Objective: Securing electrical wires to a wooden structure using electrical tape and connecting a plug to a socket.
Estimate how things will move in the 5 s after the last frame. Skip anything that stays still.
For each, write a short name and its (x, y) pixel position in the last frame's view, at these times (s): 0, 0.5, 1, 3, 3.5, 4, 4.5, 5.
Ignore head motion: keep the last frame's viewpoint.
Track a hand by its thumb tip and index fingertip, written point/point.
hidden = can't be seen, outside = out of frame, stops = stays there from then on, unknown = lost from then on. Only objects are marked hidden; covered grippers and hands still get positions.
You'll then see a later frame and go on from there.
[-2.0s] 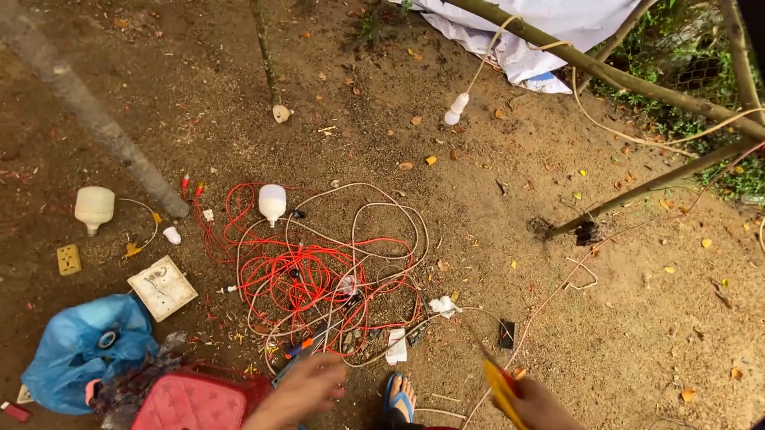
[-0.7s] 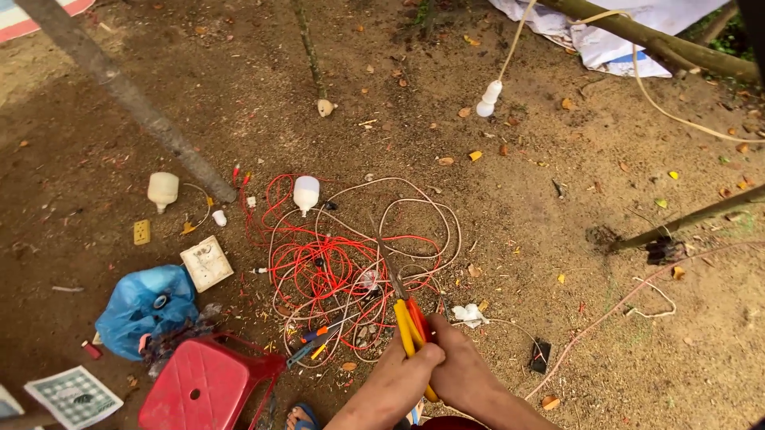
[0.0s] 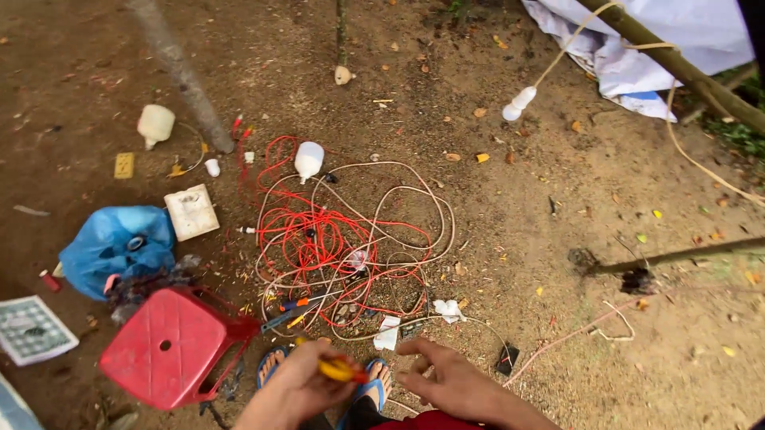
yellow and orange hand tools: (337, 369) (225, 322) (222, 260) hidden hidden hidden hidden hidden
long pink electrical cable: (574, 334) (574, 334) (574, 334) (574, 334) (574, 334) (574, 334) (574, 334) (650, 296)
left hand: (342, 356)/(344, 354) (235, 322)/(236, 314) (215, 292)/(236, 273) unknown
right hand: (400, 376)/(397, 358) outside outside unknown

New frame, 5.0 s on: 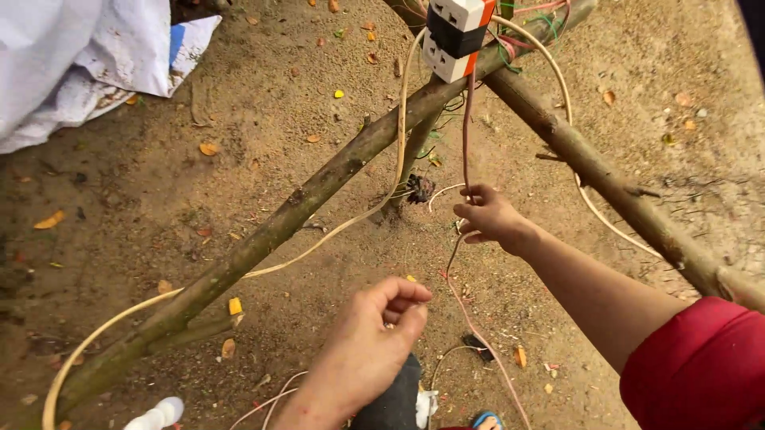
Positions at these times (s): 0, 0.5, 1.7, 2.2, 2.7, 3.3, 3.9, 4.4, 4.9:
long pink electrical cable: (454, 251) (480, 299) (536, 331) (551, 369) outside outside outside outside outside
left hand: (424, 316)/(432, 305) (474, 306)/(448, 277) (560, 275)/(564, 300) (542, 261)/(547, 283) (650, 378)/(642, 337) outside (634, 390)/(599, 381) (564, 358)/(552, 357) outside
right hand: (455, 207)/(461, 197) (499, 246)/(493, 246) outside unknown

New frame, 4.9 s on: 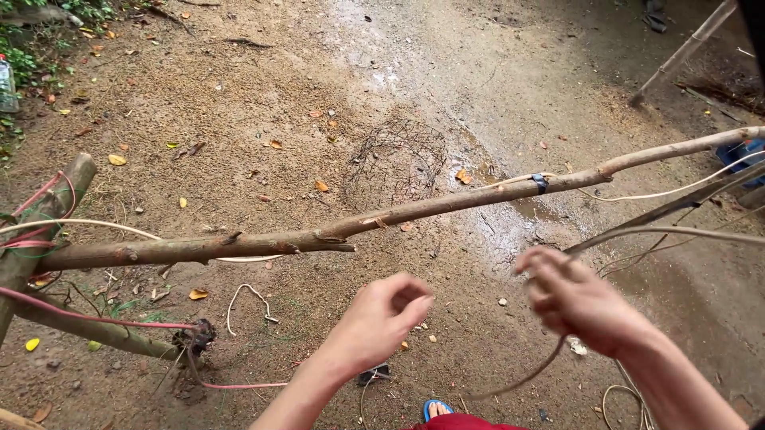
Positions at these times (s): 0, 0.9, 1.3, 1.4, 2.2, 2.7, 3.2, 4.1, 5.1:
long pink electrical cable: (526, 377) (488, 224) (490, 233) (475, 254) (413, 366) (635, 248) outside (764, 193) (728, 285)
left hand: (432, 301)/(434, 301) (487, 243)/(506, 249) (471, 257)/(484, 254) (440, 244)/(450, 249) (483, 231)/(475, 226) (686, 243)/(684, 232) outside outside outside/(757, 226)
right hand: (533, 263)/(515, 276) (563, 198)/(517, 172) (559, 161)/(544, 156) (546, 165)/(532, 161) (455, 300)/(442, 302) (612, 283)/(597, 280) outside/(759, 264) (718, 203)/(712, 210) (764, 232)/(738, 235)

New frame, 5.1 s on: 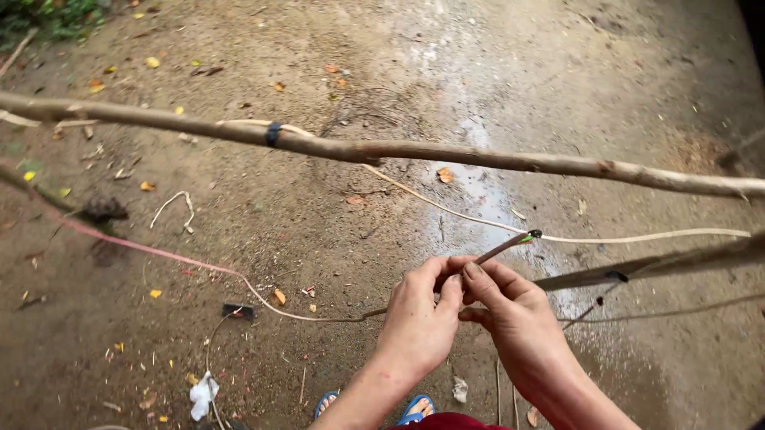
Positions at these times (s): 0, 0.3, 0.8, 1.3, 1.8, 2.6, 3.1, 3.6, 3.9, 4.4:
long pink electrical cable: (377, 313) (326, 326) (289, 347) (272, 362) (405, 290) outside outside outside outside outside
left hand: (453, 279)/(472, 265) (412, 279)/(427, 274) (397, 282)/(405, 304) (398, 262)/(410, 285) (555, 231)/(551, 248) outside outside outside outside outside
right hand: (468, 273)/(451, 269) (437, 260)/(434, 268) (421, 262)/(418, 262) (427, 274)/(427, 256) outside outside outside outside outside outside

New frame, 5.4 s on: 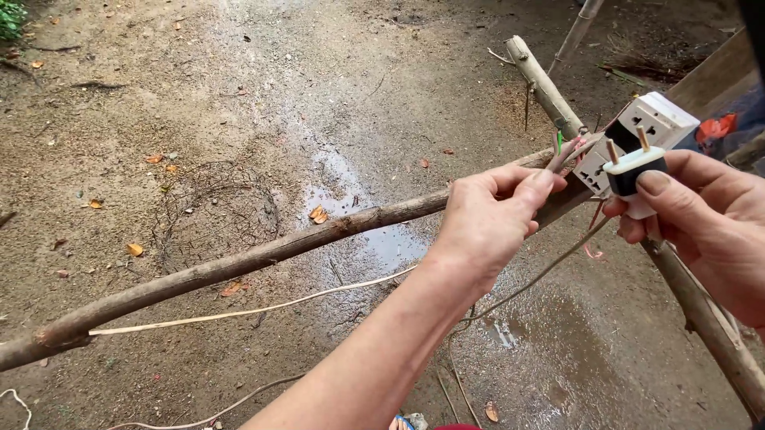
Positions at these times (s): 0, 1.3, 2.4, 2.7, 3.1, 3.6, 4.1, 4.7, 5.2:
long pink electrical cable: (550, 168) (435, 275) (552, 192) (554, 190) (547, 189) (370, 327) (377, 328) (521, 215) (550, 193)
white plug with black tape: (637, 177) (607, 190) (605, 192) (600, 189) (600, 188) (599, 182) (585, 189) (586, 191) (578, 191)
left hand: (552, 176)/(564, 184) (543, 189)/(547, 192) (546, 204)/(545, 207) (546, 202)/(548, 207) (538, 198)/(542, 199) (553, 179)/(562, 159) (557, 174)/(561, 167) (556, 161)/(553, 158) (551, 165)/(550, 169)
right hand: (647, 180)/(622, 174) (622, 186)/(580, 145) (622, 189)/(577, 164) (615, 190)/(577, 163) (611, 188)/(571, 160) (610, 179)/(571, 153) (594, 184)/(561, 162) (599, 187)/(565, 156) (588, 187)/(555, 164)

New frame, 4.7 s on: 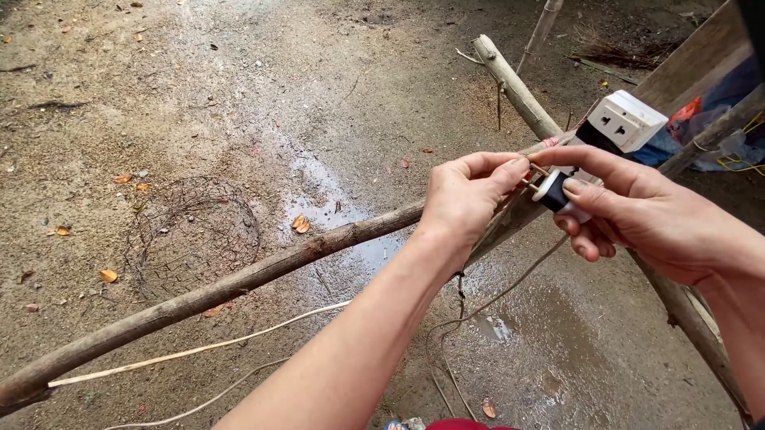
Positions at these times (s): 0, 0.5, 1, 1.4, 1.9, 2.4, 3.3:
long pink electrical cable: (496, 221) (523, 197) (427, 260) (541, 171) (548, 168) (303, 344) (451, 239)
white plug with black tape: (558, 192) (550, 193) (553, 186) (567, 176) (564, 181) (578, 178) (572, 175)
left hand: (526, 164)/(524, 161) (521, 168)/(522, 172) (527, 170)/(530, 176) (532, 155)/(533, 146) (546, 175)/(544, 165) (570, 155)/(566, 154) (579, 187)/(564, 158)
right hand: (570, 189)/(536, 158) (560, 189)/(527, 166) (557, 187)/(535, 166) (573, 176)/(565, 152) (562, 189)/(572, 161) (562, 205)/(588, 163) (555, 202)/(594, 171)

